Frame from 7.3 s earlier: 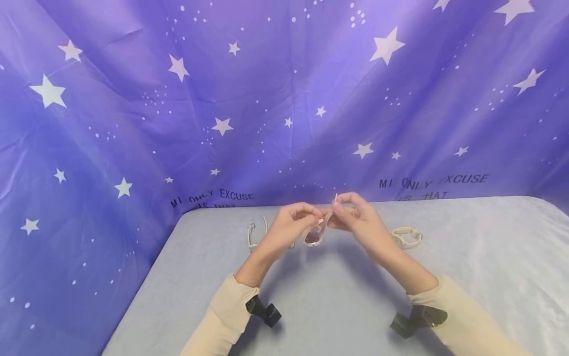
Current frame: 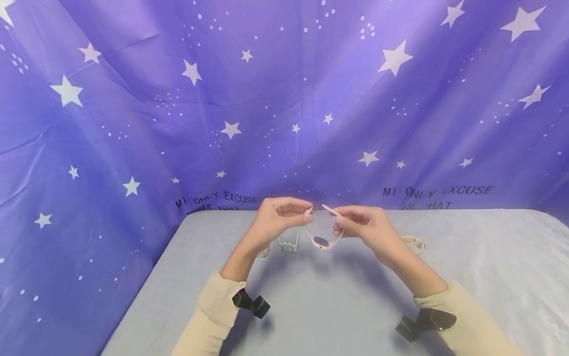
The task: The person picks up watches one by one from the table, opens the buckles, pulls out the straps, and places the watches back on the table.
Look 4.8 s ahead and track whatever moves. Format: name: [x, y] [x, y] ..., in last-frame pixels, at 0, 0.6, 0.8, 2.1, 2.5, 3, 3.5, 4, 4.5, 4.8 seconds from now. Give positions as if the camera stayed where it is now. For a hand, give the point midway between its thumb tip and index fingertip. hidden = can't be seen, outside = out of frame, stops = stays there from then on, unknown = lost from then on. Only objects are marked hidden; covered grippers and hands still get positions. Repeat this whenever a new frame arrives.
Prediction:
right hand: [338, 219] [339, 218] [339, 218] [341, 215] [342, 214] [346, 206] [341, 213] [340, 217] [338, 218] [335, 224]

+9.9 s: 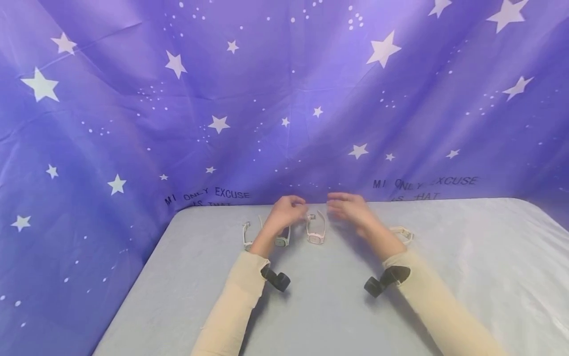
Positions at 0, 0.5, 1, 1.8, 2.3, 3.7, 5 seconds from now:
cream watch: [402, 235] [402, 235] [402, 235] [399, 237] [398, 237] [382, 227] [331, 208]
left hand: [310, 205] [336, 188] [375, 211] [395, 230] [397, 233] [382, 228] [329, 205]
right hand: [334, 200] [374, 183] [404, 216] [406, 244] [406, 247] [394, 228] [343, 202]

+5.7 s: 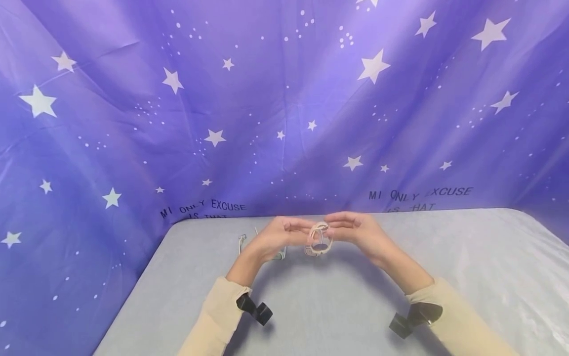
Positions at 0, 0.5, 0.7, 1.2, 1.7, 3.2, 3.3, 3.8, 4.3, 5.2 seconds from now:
left hand: [321, 235] [315, 246] [317, 247] [313, 247] [318, 247] stops
right hand: [330, 228] [328, 237] [329, 238] [327, 241] [323, 238] [324, 237] [323, 240] [326, 240] [323, 240] [333, 228]

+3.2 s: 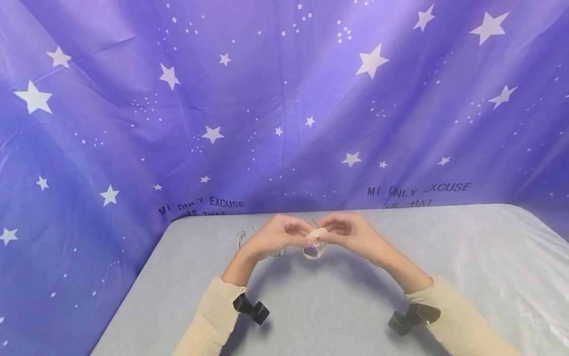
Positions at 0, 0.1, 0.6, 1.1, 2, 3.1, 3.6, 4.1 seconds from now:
left hand: [320, 241] [320, 243] [320, 242] [321, 242] [318, 240] [324, 235] [321, 231] [320, 229]
right hand: [322, 234] [321, 237] [324, 236] [321, 236] [331, 224] [329, 223] [332, 219] [335, 215]

